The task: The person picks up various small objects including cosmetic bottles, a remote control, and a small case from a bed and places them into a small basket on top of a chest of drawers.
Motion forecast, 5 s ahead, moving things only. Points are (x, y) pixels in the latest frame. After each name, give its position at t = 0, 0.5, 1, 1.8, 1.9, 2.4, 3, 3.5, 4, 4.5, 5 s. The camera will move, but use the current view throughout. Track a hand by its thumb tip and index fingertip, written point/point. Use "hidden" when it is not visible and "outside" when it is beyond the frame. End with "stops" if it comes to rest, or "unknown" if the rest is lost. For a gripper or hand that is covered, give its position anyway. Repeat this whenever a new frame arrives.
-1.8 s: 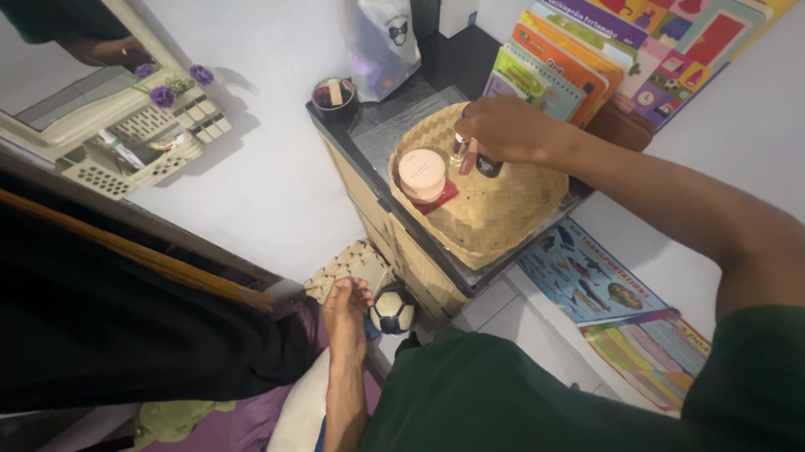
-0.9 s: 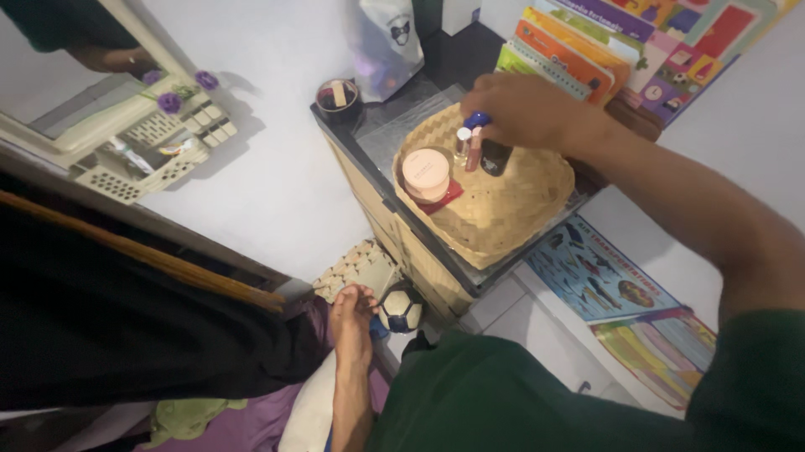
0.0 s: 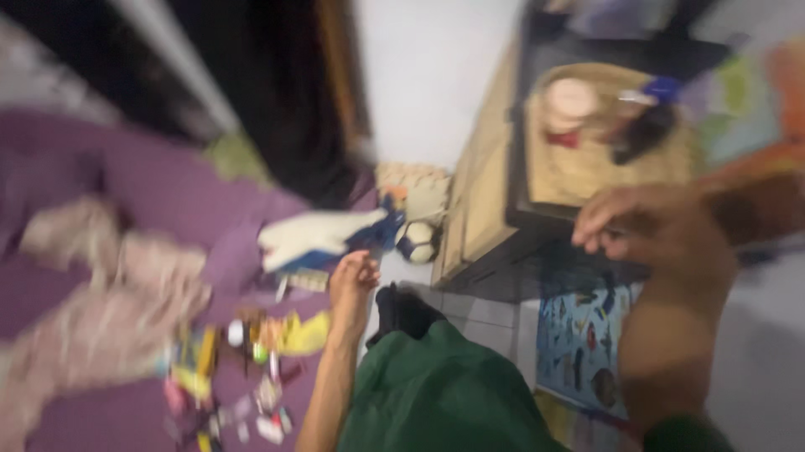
small white lotion bottle: (269, 431) (269, 431) (269, 431) (269, 431) (269, 431) (252, 415) (300, 381) (285, 373) (381, 348) (558, 381) (753, 384)
blue spray bottle: hidden outside outside outside outside outside outside outside outside (371, 338) (496, 309)
left hand: (357, 257)/(366, 253) (324, 434)/(333, 422) outside outside outside outside outside outside outside (369, 344)/(370, 336) (500, 320)/(495, 297)
right hand: (610, 240)/(599, 224) (407, 312)/(402, 316) (311, 418)/(311, 424) (294, 437)/(293, 427) (273, 427)/(273, 418) (241, 439)/(231, 428) (275, 394)/(278, 393) (271, 386)/(269, 388) (376, 356)/(373, 352) (565, 401)/(581, 397) outside

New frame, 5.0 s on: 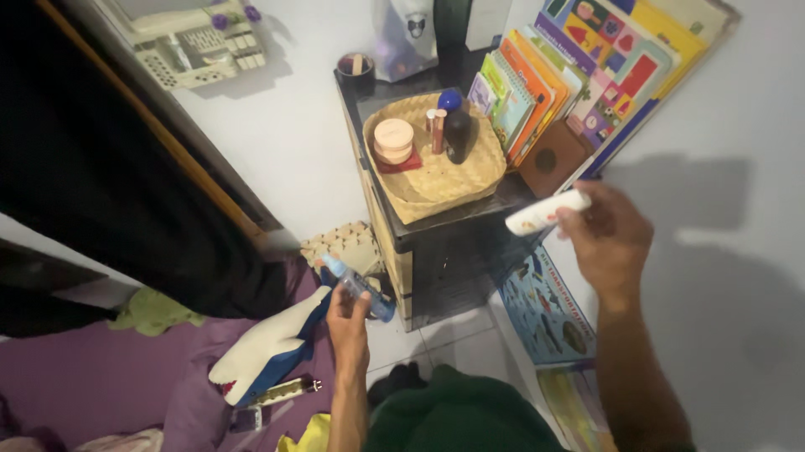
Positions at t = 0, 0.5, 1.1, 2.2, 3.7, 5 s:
small white lotion bottle: (546, 212) (462, 132) (474, 140) (437, 145) (422, 127) (422, 127)
blue spray bottle: (360, 289) (316, 155) (268, 87) (269, 78) (260, 51) (374, 69)
left hand: (365, 295)/(356, 280) (342, 221)/(334, 199) (302, 180)/(301, 160) (309, 173)/(309, 155) (326, 163)/(320, 140) (351, 125)/(353, 119)
right hand: (565, 208)/(581, 185) (469, 120)/(469, 98) (468, 131)/(469, 117) (436, 149)/(436, 138) (415, 119)/(418, 92) (414, 110)/(418, 89)

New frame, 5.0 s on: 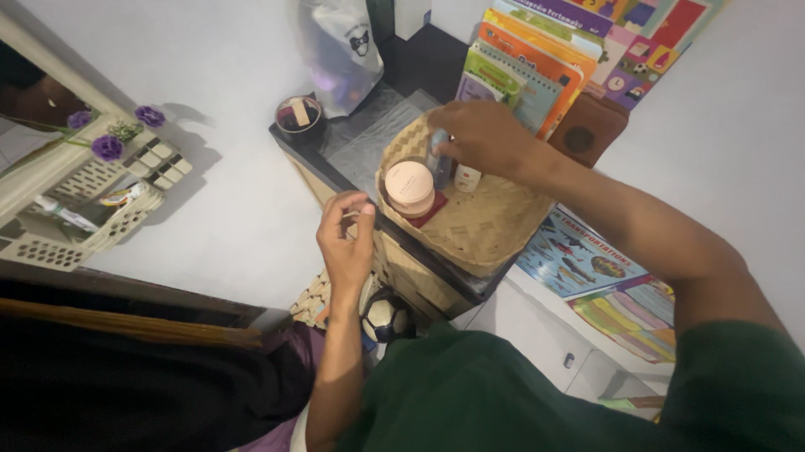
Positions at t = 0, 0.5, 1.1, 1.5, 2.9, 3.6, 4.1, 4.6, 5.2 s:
left hand: (369, 207)/(366, 197) (375, 213)/(372, 205) (376, 217)/(375, 210) (375, 217)/(374, 210) (372, 219)/(372, 214) (371, 219)/(372, 214) (369, 223)/(369, 218) (354, 248)/(355, 244) (376, 424)/(376, 420)
right hand: (438, 152)/(430, 124) (437, 155)/(437, 130) (440, 149)/(434, 126) (443, 151)/(433, 128) (453, 149)/(441, 132) (451, 146)/(441, 135) (454, 146)/(438, 130) (467, 143)/(452, 117) (641, 265)/(614, 254)

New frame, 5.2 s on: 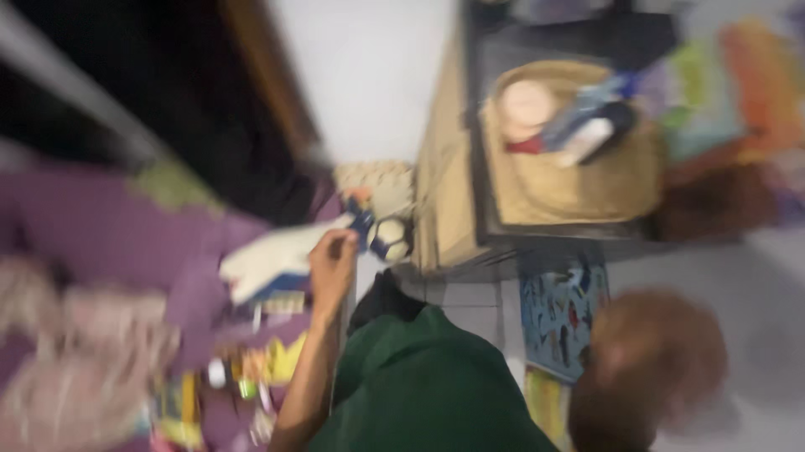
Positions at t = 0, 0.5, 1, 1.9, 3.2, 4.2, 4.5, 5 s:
pink pump bottle: hidden outside outside outside outside outside outside (591, 424)
left hand: (353, 236)/(354, 236) (372, 399)/(371, 395) outside outside outside outside outside/(280, 429) (428, 359)/(452, 344)
right hand: (654, 280)/(640, 262) (568, 451)/(552, 448) outside outside (196, 429)/(201, 418) outside (366, 405)/(358, 394) (545, 373)/(532, 347)

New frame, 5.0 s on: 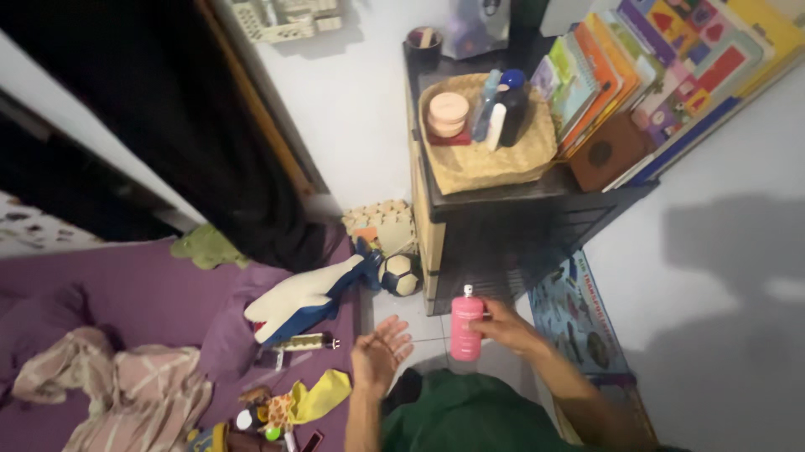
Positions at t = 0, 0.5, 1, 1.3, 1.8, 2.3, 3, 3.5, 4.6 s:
pink pump bottle: (467, 326) (532, 180) (560, 59) outside (440, 26) (447, 56) (456, 89) (464, 83) (472, 75)
left hand: (372, 330)/(395, 318) (381, 189)/(392, 198) (387, 137)/(395, 144) (369, 136)/(376, 142) (347, 135)/(355, 141) (363, 136)/(370, 141) (363, 139)/(370, 144) (363, 139)/(370, 145) (470, 79)/(485, 51)
right hand: (466, 322)/(458, 305) (549, 222)/(571, 192) (577, 91)/(621, 62) (492, 20)/outside (455, 47)/(470, 22) (454, 72)/(462, 55) (462, 86)/(471, 71) (470, 76)/(481, 64) (485, 80)/(495, 67)

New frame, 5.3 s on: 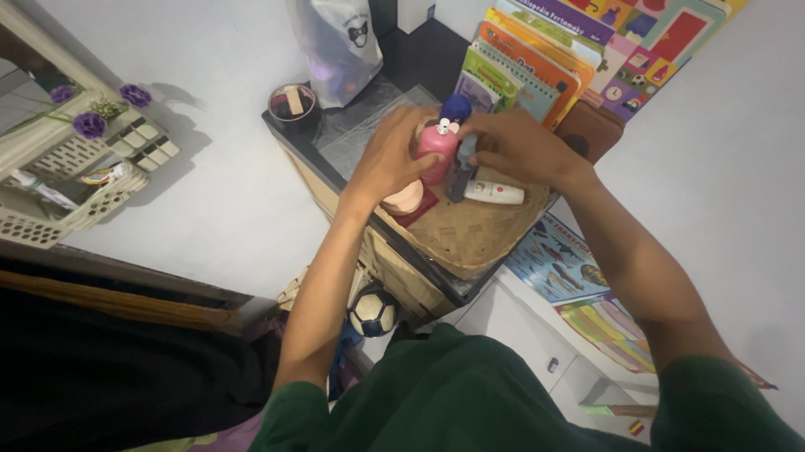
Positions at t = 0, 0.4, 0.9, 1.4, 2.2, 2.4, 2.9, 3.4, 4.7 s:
small white lotion bottle: (494, 192) (498, 190) (491, 176) (483, 168) (481, 169) (481, 169) (481, 169) (481, 169) hidden
blue spray bottle: (462, 169) (473, 156) (469, 159) (464, 167) (455, 167) (455, 167) (455, 167) hidden hidden
left hand: (438, 161)/(436, 113) (484, 170)/(489, 113) (476, 169)/(489, 124) (475, 177)/(488, 123) (419, 185)/(415, 147) (332, 227)/(327, 217) (338, 395)/(337, 391) outside outside
right hand: (471, 160)/(460, 134) (504, 181)/(503, 157) (499, 186)/(495, 162) (482, 173)/(494, 129) (493, 178)/(508, 141) (525, 171)/(546, 132) (562, 318)/(556, 294) outside outside

